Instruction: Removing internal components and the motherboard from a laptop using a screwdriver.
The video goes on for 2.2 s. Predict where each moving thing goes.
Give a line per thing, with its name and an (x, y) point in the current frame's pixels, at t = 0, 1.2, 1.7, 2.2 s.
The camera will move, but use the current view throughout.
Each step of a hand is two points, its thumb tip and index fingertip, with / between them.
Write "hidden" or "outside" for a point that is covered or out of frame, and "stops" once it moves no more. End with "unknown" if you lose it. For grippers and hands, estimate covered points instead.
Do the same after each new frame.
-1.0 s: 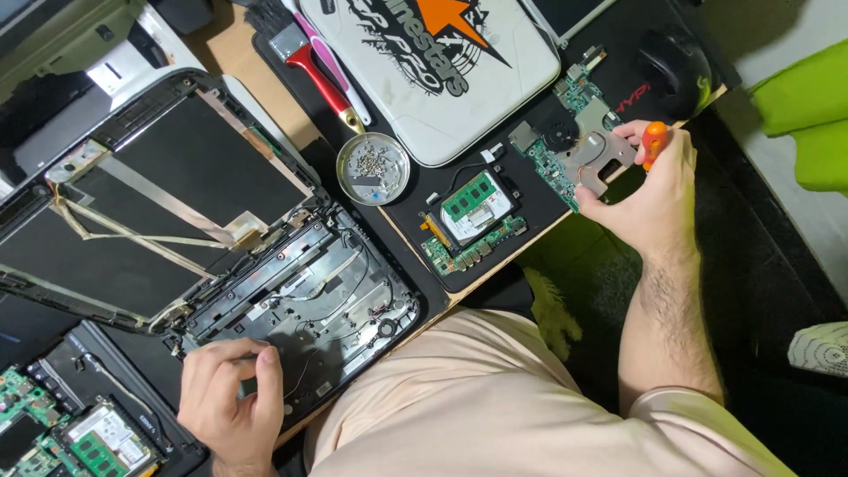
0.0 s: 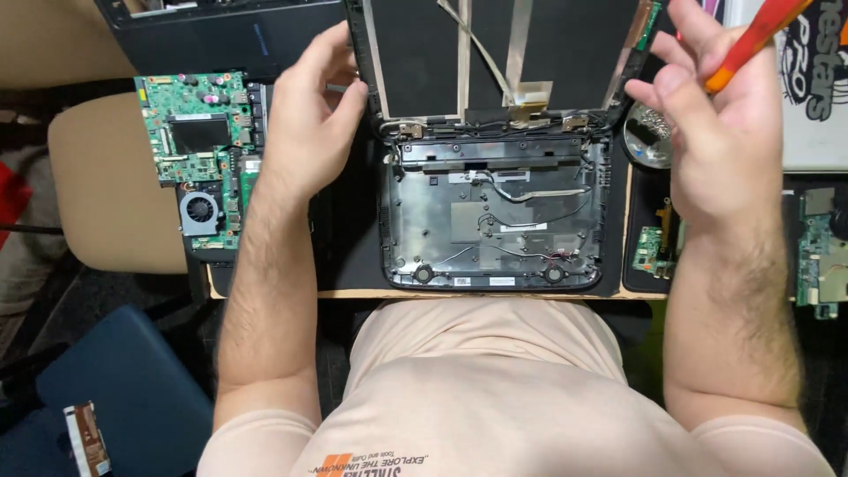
black laptop with star sticker: (497, 139) (488, 200) (476, 194) outside
orange-handled screwdriver: (753, 42) (644, 259) (671, 248) outside
left hand: (357, 83)/(368, 22) (398, 255)/(371, 208) (381, 264)/(353, 232) (377, 77)/(388, 7)
right hand: (670, 72)/(705, 70) (584, 295)/(619, 222) (587, 277)/(645, 278) (651, 44)/(709, 24)

